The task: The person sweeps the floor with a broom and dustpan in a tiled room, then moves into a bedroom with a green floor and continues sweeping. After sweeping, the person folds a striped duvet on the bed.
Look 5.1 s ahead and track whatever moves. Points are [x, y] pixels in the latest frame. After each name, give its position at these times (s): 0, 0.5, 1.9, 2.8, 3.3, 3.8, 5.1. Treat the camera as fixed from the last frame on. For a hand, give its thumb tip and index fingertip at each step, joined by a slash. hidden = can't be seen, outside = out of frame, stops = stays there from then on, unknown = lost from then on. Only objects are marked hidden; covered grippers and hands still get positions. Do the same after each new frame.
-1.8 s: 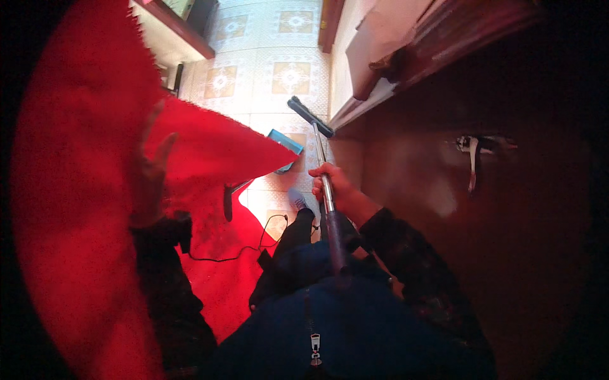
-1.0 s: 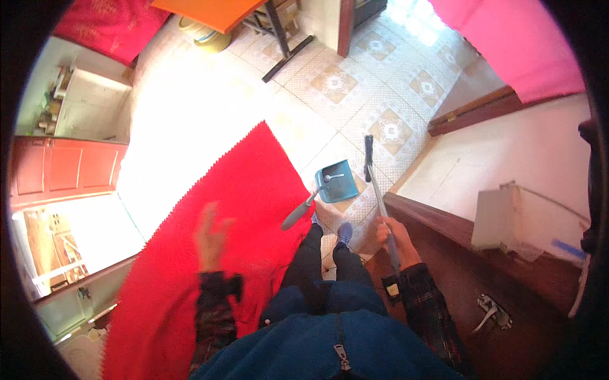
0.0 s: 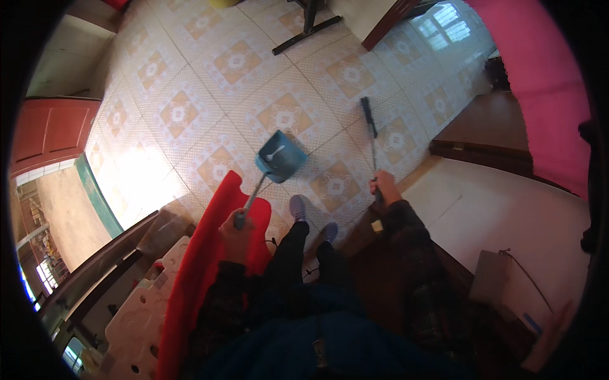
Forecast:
long-handled broom: [373, 152] [312, 152] [303, 101] [216, 152] [188, 79] [188, 100] [172, 44]
blue long-handled dustpan: [279, 160] [272, 159] [261, 151] [238, 168] [222, 168] [222, 163] [179, 146]
red door curtain with zigzag edge: [205, 266] [195, 261] [169, 259] [135, 262] [133, 272] stops
left hand: [249, 219]/[246, 211] [234, 216]/[233, 210] [223, 211]/[223, 209] [200, 227]/[197, 225] [189, 223]/[187, 222] [183, 218]/[182, 215] [119, 185]/[120, 185]
right hand: [371, 175]/[371, 178] [341, 201]/[340, 191] [323, 126]/[321, 127] [253, 155]/[255, 150] [203, 83]/[205, 86] [214, 98]/[215, 97] [189, 40]/[198, 38]

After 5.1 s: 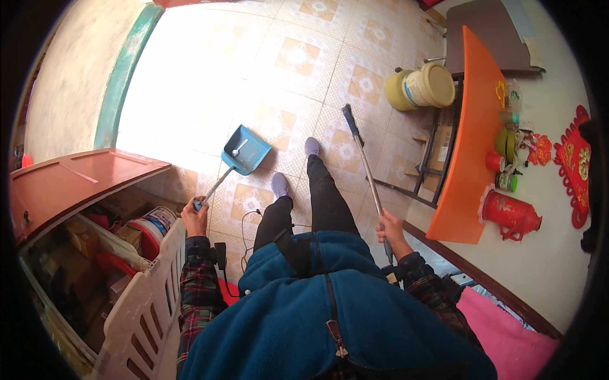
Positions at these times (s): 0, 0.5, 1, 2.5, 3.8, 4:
long-handled broom: [366, 168] [356, 130] [347, 138] [373, 80] [322, 44] [320, 35]
blue long-handled dustpan: [245, 152] [239, 140] [252, 139] [324, 83] [298, 33] [305, 27]
left hand: [204, 203]/[202, 199] [206, 198]/[204, 195] [218, 196]/[216, 191] [282, 120]/[280, 116] [260, 64]/[257, 65] [268, 52]/[265, 53]
right hand: [381, 217]/[380, 207] [380, 182]/[377, 173] [356, 167]/[354, 166] [379, 107]/[375, 107] [343, 69]/[340, 70] [355, 63]/[349, 65]

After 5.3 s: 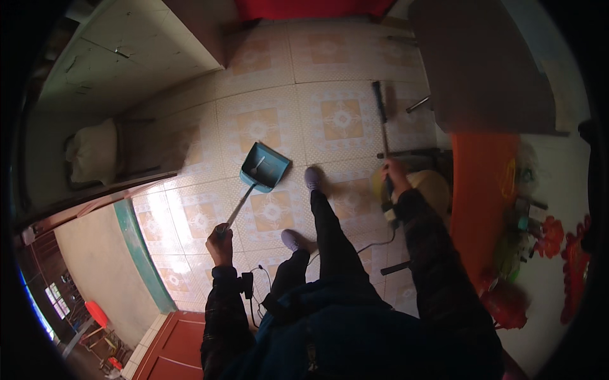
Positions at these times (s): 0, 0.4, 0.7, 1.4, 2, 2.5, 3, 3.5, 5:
long-handled broom: [384, 136] [338, 122] [297, 128] [266, 109] [307, 71] [348, 38] [375, 24] [395, 1] outside
blue long-handled dustpan: [264, 168] [264, 139] [260, 130] [225, 115] [259, 73] [338, 23] [363, 3] outside outside
left hand: [227, 231]/[225, 225] [230, 208]/[227, 203] [229, 197]/[226, 193] [208, 176]/[205, 173] [234, 119]/[232, 111] [325, 48]/[324, 39] [374, 24]/[377, 16] outside unknown
right hand: [384, 159]/[381, 165] [344, 157]/[347, 159] [336, 161]/[333, 157] [300, 133]/[301, 127] [319, 103]/[316, 106] [337, 54]/[338, 59] [372, 32]/[362, 31] [399, 10]/[387, 8] [407, 6]/[398, 5]

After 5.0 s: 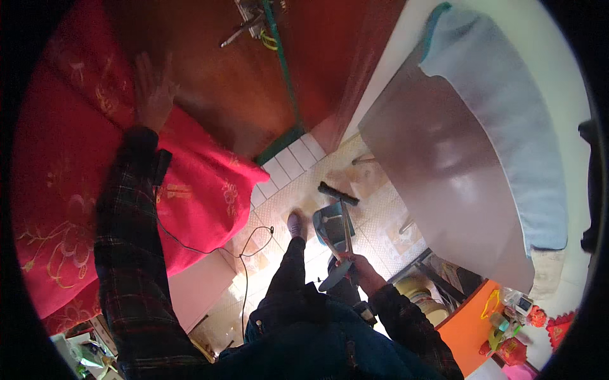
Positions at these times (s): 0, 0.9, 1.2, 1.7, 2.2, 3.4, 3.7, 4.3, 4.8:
long-handled broom: [344, 223] [275, 192] [271, 188] [258, 184] [252, 184] [308, 173] [289, 171] [260, 126] [253, 111]
blue long-handled dustpan: [332, 226] [276, 196] [272, 193] [269, 190] [269, 183] [248, 187] [252, 181] [222, 153] [221, 131]
red curtain with embroidered flowers: [114, 180] [134, 183] [140, 231] [191, 326] [134, 225] stops
brown wooden door with metal handle: [214, 71] [139, 91] [116, 138] stops
left hand: [175, 81]/[169, 53] [134, 161]/[130, 145] [124, 221]/[116, 208] [174, 314]/[164, 310] [244, 238]/[237, 222] [216, 231]/[213, 230] [226, 234]/[223, 232] [195, 204]/[195, 203] [188, 165]/[188, 166]
right hand: [348, 256]/[339, 258] [274, 223]/[272, 227] [269, 217]/[268, 221] [255, 219]/[256, 222] [243, 222]/[245, 225] [313, 207]/[313, 210] [302, 210]/[298, 217] [270, 155]/[274, 151] [257, 130]/[257, 130]

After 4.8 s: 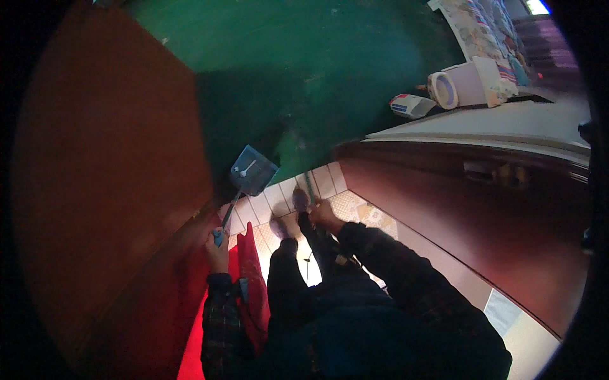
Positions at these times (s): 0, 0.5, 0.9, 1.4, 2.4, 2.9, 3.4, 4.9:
long-handled broom: [306, 176] [313, 131] [340, 117] [360, 94] [380, 86] [385, 107] [379, 118] [393, 54]
blue long-handled dustpan: [253, 172] [258, 148] [296, 98] [313, 85] [352, 64] [352, 64] [352, 64] [316, 31]
left hand: [223, 234]/[222, 231] [215, 197]/[214, 192] [248, 119]/[248, 113] [274, 85]/[271, 72] unknown
right hand: [308, 204]/[307, 202] [313, 178]/[310, 173] [330, 139]/[330, 142] [347, 123]/[346, 124] [366, 165]/[365, 170] [380, 169]/[377, 173] [373, 159]/[372, 159] [380, 72]/[380, 73]

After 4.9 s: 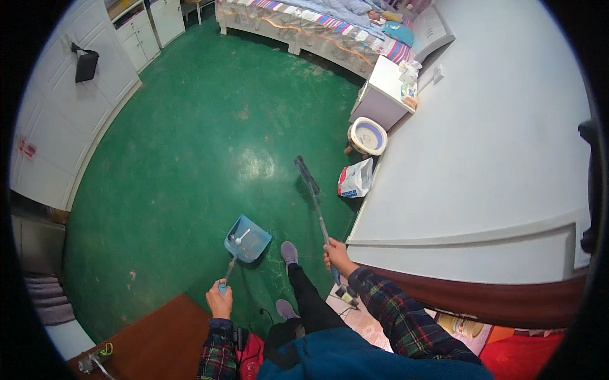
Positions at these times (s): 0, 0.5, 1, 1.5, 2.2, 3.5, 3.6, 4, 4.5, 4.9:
long-handled broom: [319, 214] [334, 163] [327, 172] [334, 173] [285, 194] [347, 106] [348, 109] [296, 139] [342, 81] [356, 77]
blue long-handled dustpan: [246, 240] [258, 198] [263, 189] [269, 186] [264, 185] [262, 130] [260, 127] [258, 125] [262, 109] [262, 121]
left hand: [227, 287]/[225, 282] [225, 241]/[223, 236] [226, 220]/[224, 216] [232, 213]/[231, 209] [230, 211]/[229, 206] [223, 175]/[221, 171] [221, 172]/[219, 167] [218, 167]/[216, 162] [220, 154]/[218, 149] [227, 200]/[224, 195]
right hand: [324, 247]/[324, 244] [335, 187]/[334, 188] [333, 200]/[331, 199] [341, 195]/[340, 195] [311, 225]/[310, 223] [344, 130]/[345, 132] [342, 128]/[344, 130] [312, 171]/[310, 166] [339, 110]/[339, 106] [349, 100]/[349, 99]

